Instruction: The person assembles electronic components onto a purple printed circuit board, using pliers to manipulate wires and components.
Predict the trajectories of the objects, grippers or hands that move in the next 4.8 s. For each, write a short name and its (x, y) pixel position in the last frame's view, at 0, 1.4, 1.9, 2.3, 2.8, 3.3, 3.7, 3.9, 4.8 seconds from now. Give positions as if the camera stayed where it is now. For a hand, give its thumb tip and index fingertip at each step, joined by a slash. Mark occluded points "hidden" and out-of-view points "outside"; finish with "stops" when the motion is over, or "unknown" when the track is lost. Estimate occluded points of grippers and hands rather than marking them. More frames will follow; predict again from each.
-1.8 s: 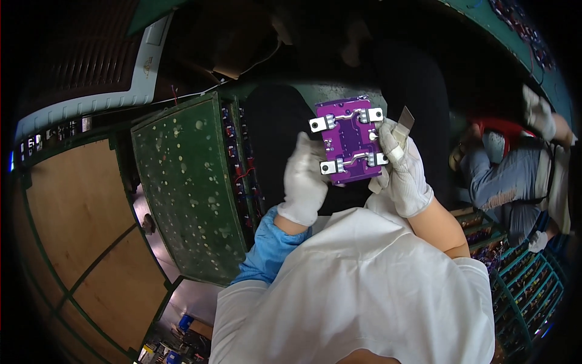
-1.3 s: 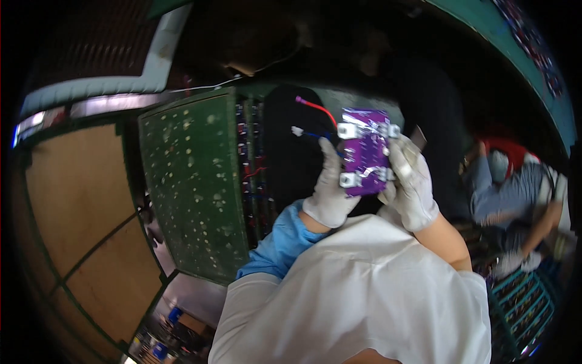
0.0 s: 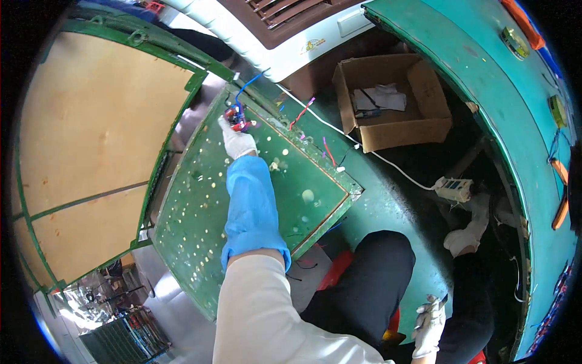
purple circuit board with wires: (237, 117) (244, 103) (248, 109) stops
left hand: (237, 126)/(222, 116) (239, 107)/(224, 115) (313, 229)/(285, 215) (331, 251)/(330, 244) (420, 308)/(427, 294) (489, 338)/(502, 324) (484, 335)/(493, 326) (465, 327)/(474, 312) (485, 332)/(484, 319)
right hand: (437, 300)/(429, 298) (422, 287)/(414, 287) (412, 297)/(407, 290) (399, 314)/(396, 295) (459, 350)/(472, 340) unknown

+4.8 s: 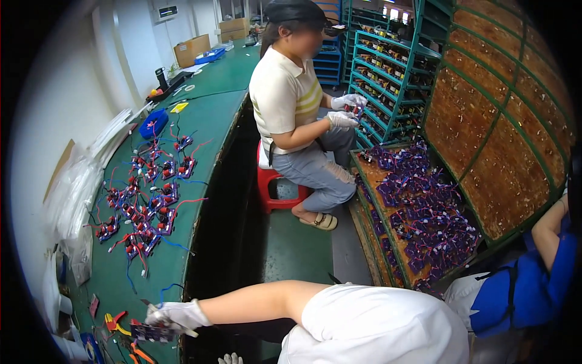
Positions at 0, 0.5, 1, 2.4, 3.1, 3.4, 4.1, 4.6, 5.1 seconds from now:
purple circuit board with wires: (153, 330) (252, 346) outside outside outside outside outside outside outside
utility knife with pale handle: hidden (296, 351) (313, 363) (312, 358) (311, 361) (305, 362) (303, 359) (306, 359) outside
left hand: outside/(220, 359) outside/(241, 347) outside/(265, 358) outside outside/(268, 363) outside outside/(262, 363) outside outside
right hand: (151, 325)/(155, 326) (250, 323)/(254, 338) (265, 346)/(269, 361) (265, 347)/(274, 361) (266, 349)/(273, 363) (265, 356)/(274, 363) (265, 355)/(273, 363) (266, 354)/(276, 363) (273, 362)/outside

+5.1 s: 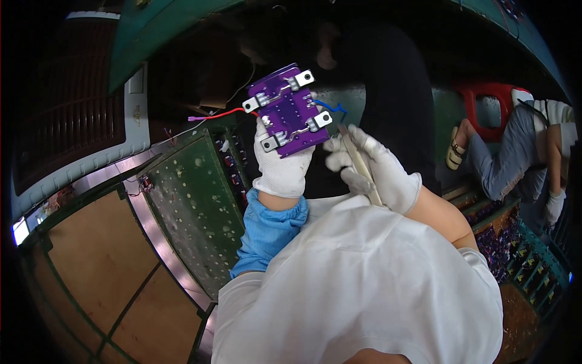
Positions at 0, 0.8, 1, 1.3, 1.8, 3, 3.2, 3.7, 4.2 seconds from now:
purple circuit board with wires: (287, 111) (296, 122) (298, 124) (297, 131) (311, 113) (310, 124) (312, 127) (301, 127) (299, 123)
utility knife with pale handle: (360, 165) (356, 144) (351, 151) (336, 156) hidden (347, 156) (345, 158) (333, 152) (335, 144)
left hand: (271, 110)/(286, 91) (272, 116)/(295, 100) (303, 125)/(301, 106) (327, 139)/(317, 126) (308, 110)/(319, 98) (312, 119)/(309, 103) (330, 135)/(322, 116) (308, 122)/(305, 105) (321, 124)/(309, 106)
right hand: (359, 125)/(331, 153) (362, 145)/(353, 124) (356, 153)/(351, 122) (346, 166)/(340, 141) (355, 159)/(356, 133) (352, 169)/(356, 141) (348, 168)/(353, 143) (339, 163)/(344, 146) (340, 154)/(345, 137)

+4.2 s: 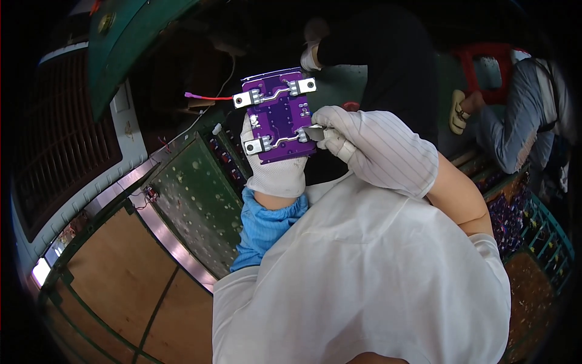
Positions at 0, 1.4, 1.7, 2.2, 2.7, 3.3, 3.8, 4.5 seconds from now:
purple circuit board with wires: (279, 116) (273, 124) (271, 124) (270, 127) (267, 125) (277, 121) (279, 126) (276, 111)
utility knife with pale handle: (317, 134) (330, 142) (327, 141) (328, 146) (326, 143) (318, 135) (357, 92) hidden
left hand: (303, 113)/(287, 95) (299, 122)/(286, 105) (301, 124)/(286, 106) (282, 122)/(274, 104) (291, 121)/(274, 104) (245, 118)/(262, 95) (270, 109)/(286, 94) (282, 113)/(273, 95)
right hand: (325, 144)/(328, 124) (349, 147)/(320, 126) (349, 147)/(318, 123) (342, 153)/(314, 125) (346, 150)/(312, 124) (332, 140)/(319, 119) (352, 91)/(342, 82) (330, 94)/(326, 90)

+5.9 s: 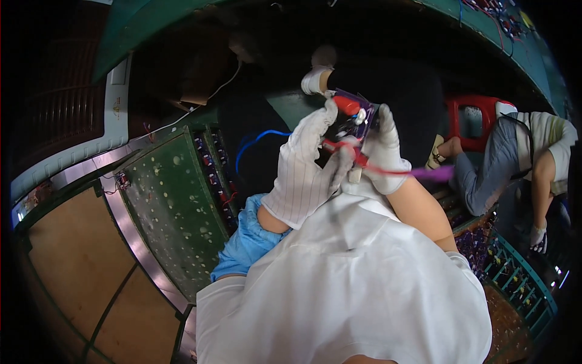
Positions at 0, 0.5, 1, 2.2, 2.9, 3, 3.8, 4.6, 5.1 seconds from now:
purple circuit board with wires: (350, 123) (374, 123) (357, 120) (139, 161) (133, 174) stops
purple circuit board with wires: hidden hidden hidden hidden hidden hidden outside (329, 151) (335, 159)
utility knife with pale handle: (356, 173) (368, 172) hidden hidden hidden hidden hidden (403, 181) (415, 179)
left hand: (346, 142)/(334, 117) (360, 161)/(322, 102) (369, 174)/(326, 97) (160, 157)/(170, 153) (143, 175)/(138, 182) (143, 171)/(138, 179) (228, 143)/(221, 134) (261, 100)/(354, 91) (284, 105)/(366, 104)
right hand: (385, 95)/(338, 98) (411, 94)/(355, 89) (393, 93)/(344, 89) (275, 89)/(275, 94) (327, 90)/(328, 97) (327, 92)/(329, 97) outside (380, 166)/(383, 131) (385, 167)/(414, 122)

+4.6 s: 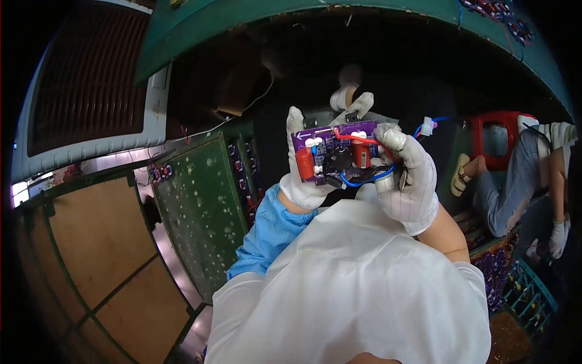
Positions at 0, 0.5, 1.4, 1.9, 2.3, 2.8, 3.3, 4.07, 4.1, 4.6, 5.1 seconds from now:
purple circuit board with wires: (336, 151) (342, 158) (336, 152) (362, 130) (361, 136) (353, 120) (371, 118) (375, 121) (375, 121) (365, 126) (356, 134)
utility knife with pale handle: (403, 178) (416, 178) (391, 160) hidden hidden hidden (409, 169) (432, 166) (434, 163) (423, 158) (411, 174)
left hand: (281, 107)/(361, 101) (300, 111)/(372, 113) (292, 106)/(359, 102) (323, 119)/(335, 104) (323, 121)/(333, 107) (324, 113)/(332, 100) (336, 134)/(341, 102) (358, 163)/(354, 122) (360, 164)/(358, 124) (328, 158)/(323, 87) (363, 174)/(369, 144)
right hand: (384, 167)/(380, 131) (389, 169)/(408, 122) (362, 164)/(367, 122) (365, 163)/(360, 162) (373, 154)/(362, 160) (394, 143)/(391, 124) (376, 164)/(390, 138) (409, 160)/(407, 132) (412, 156)/(408, 130) (400, 149)/(398, 132) (381, 178)/(380, 149)

